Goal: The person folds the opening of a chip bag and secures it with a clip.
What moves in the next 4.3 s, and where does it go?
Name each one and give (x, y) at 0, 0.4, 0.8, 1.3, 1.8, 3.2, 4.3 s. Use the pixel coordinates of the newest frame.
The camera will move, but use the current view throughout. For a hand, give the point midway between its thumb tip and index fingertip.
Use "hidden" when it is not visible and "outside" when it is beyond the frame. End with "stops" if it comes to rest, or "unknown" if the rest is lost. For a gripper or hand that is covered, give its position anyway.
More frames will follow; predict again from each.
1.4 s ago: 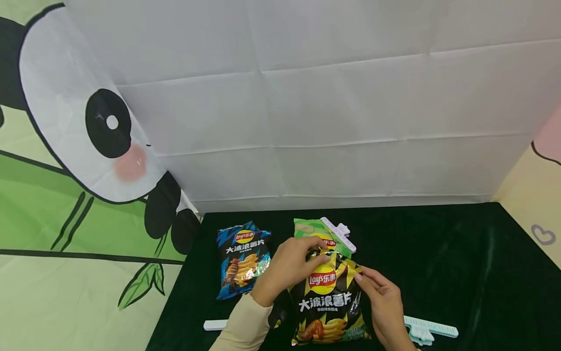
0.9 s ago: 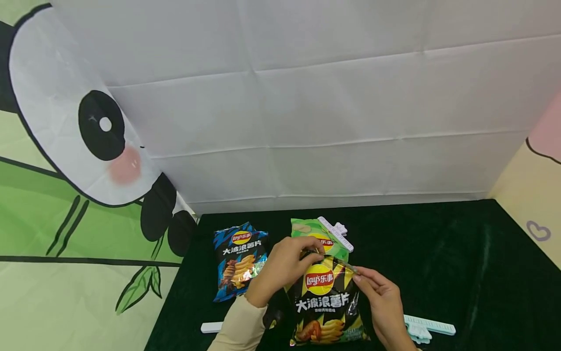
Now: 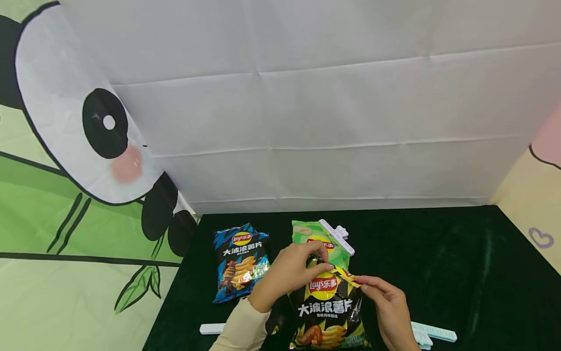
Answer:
mint green bag clip: (426, 332) (426, 332) (426, 332) (414, 326) (415, 321) (393, 293) (347, 281)
left hand: (322, 264) (321, 267) (321, 268) (322, 267) (321, 268) (324, 264) (318, 249)
right hand: (350, 277) (354, 282) (367, 287) (392, 327) (403, 322) (389, 290) (343, 273)

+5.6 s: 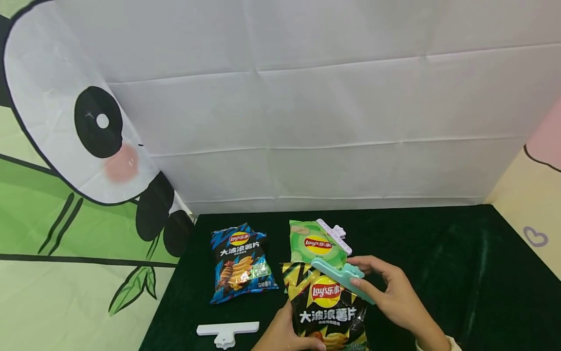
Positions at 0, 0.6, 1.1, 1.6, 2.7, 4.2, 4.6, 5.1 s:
black and yellow chip bag: (328, 313) (327, 311) (326, 311) (332, 305) (378, 254) (394, 257) stops
mint green bag clip: (345, 278) (344, 274) (343, 275) (350, 269) (397, 222) (404, 230) (403, 236) (401, 236)
left hand: (308, 306) (309, 309) (309, 309) (314, 305) (348, 279) (371, 274) stops
right hand: (341, 269) (350, 301) (336, 319) (342, 311) (386, 271) (409, 265) stops

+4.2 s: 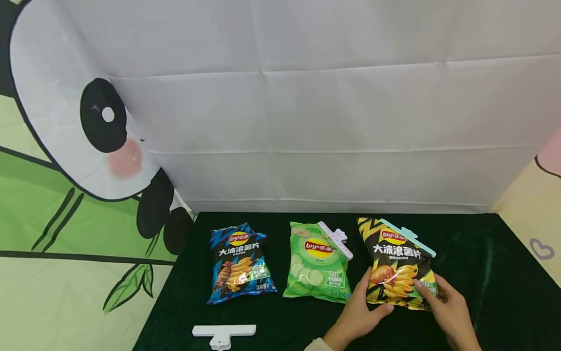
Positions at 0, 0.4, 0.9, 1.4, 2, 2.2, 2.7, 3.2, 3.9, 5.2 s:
blue chip bag: (239, 262) (239, 262) (239, 262) (239, 262) (239, 262) (239, 262) (239, 262) (240, 263) (237, 264) (282, 279)
left hand: (373, 281) (372, 282) (371, 283) (337, 261) (269, 243) (245, 245) (205, 259) (209, 269) (213, 270) (252, 289)
right hand: (412, 273) (411, 274) (415, 274) (413, 263) (353, 253) (320, 258) (264, 271) (255, 268) unknown

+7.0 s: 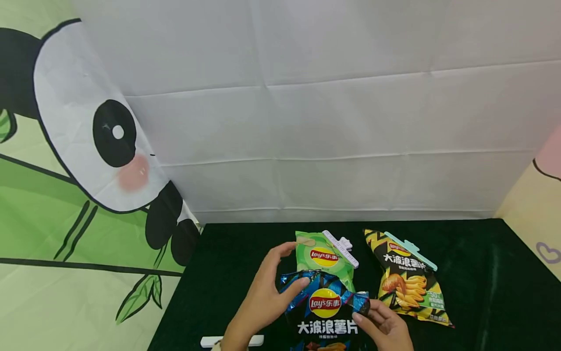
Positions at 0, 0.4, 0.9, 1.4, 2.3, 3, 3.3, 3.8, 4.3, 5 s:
white bag clip: (231, 342) (231, 342) (231, 342) (231, 342) (231, 342) (236, 336) (235, 322) (240, 295) (285, 265) (339, 287)
left hand: (295, 261) (322, 276) (320, 276) (316, 284) (287, 272) (230, 334) (231, 314) (231, 295) (269, 265) (314, 288)

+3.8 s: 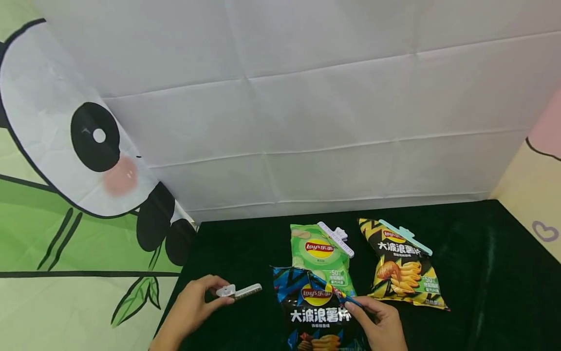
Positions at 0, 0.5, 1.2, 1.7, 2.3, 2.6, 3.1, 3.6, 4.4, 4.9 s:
white bag clip: (232, 293) (270, 263) (328, 283) (334, 283) (344, 288) (350, 294) (359, 299) (341, 290) (337, 287) (336, 282)
left hand: (226, 293) (259, 262) (305, 282) (312, 282) (324, 286) (332, 291) (350, 289) (287, 258) (298, 309) (295, 317)
right hand: (339, 300) (338, 301) (336, 304) (337, 303) (335, 306) (334, 308) (334, 311) (334, 309) (336, 309) (333, 316)

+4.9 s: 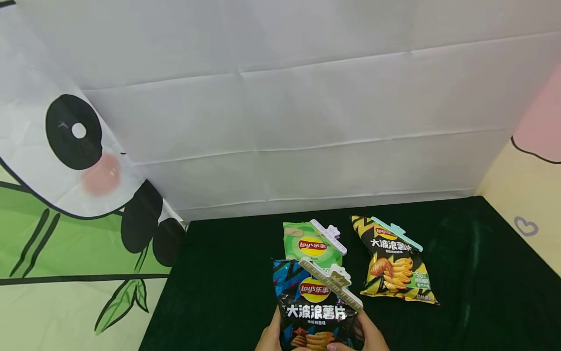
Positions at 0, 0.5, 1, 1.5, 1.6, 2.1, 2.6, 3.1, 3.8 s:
blue chip bag: (316, 309) (298, 296) (268, 280) (247, 263) (244, 260) (238, 260) (239, 264) (239, 270) (245, 271)
white bag clip: (333, 282) (316, 265) (283, 246) (260, 229) (257, 226) (249, 226) (252, 234) (250, 241) (256, 242)
left hand: (289, 317) (276, 305) (248, 292) (228, 285) (225, 282) (218, 274) (215, 274) (216, 278) (223, 277)
right hand: (328, 314) (311, 302) (284, 282) (264, 265) (260, 262) (252, 259) (253, 266) (250, 274) (255, 273)

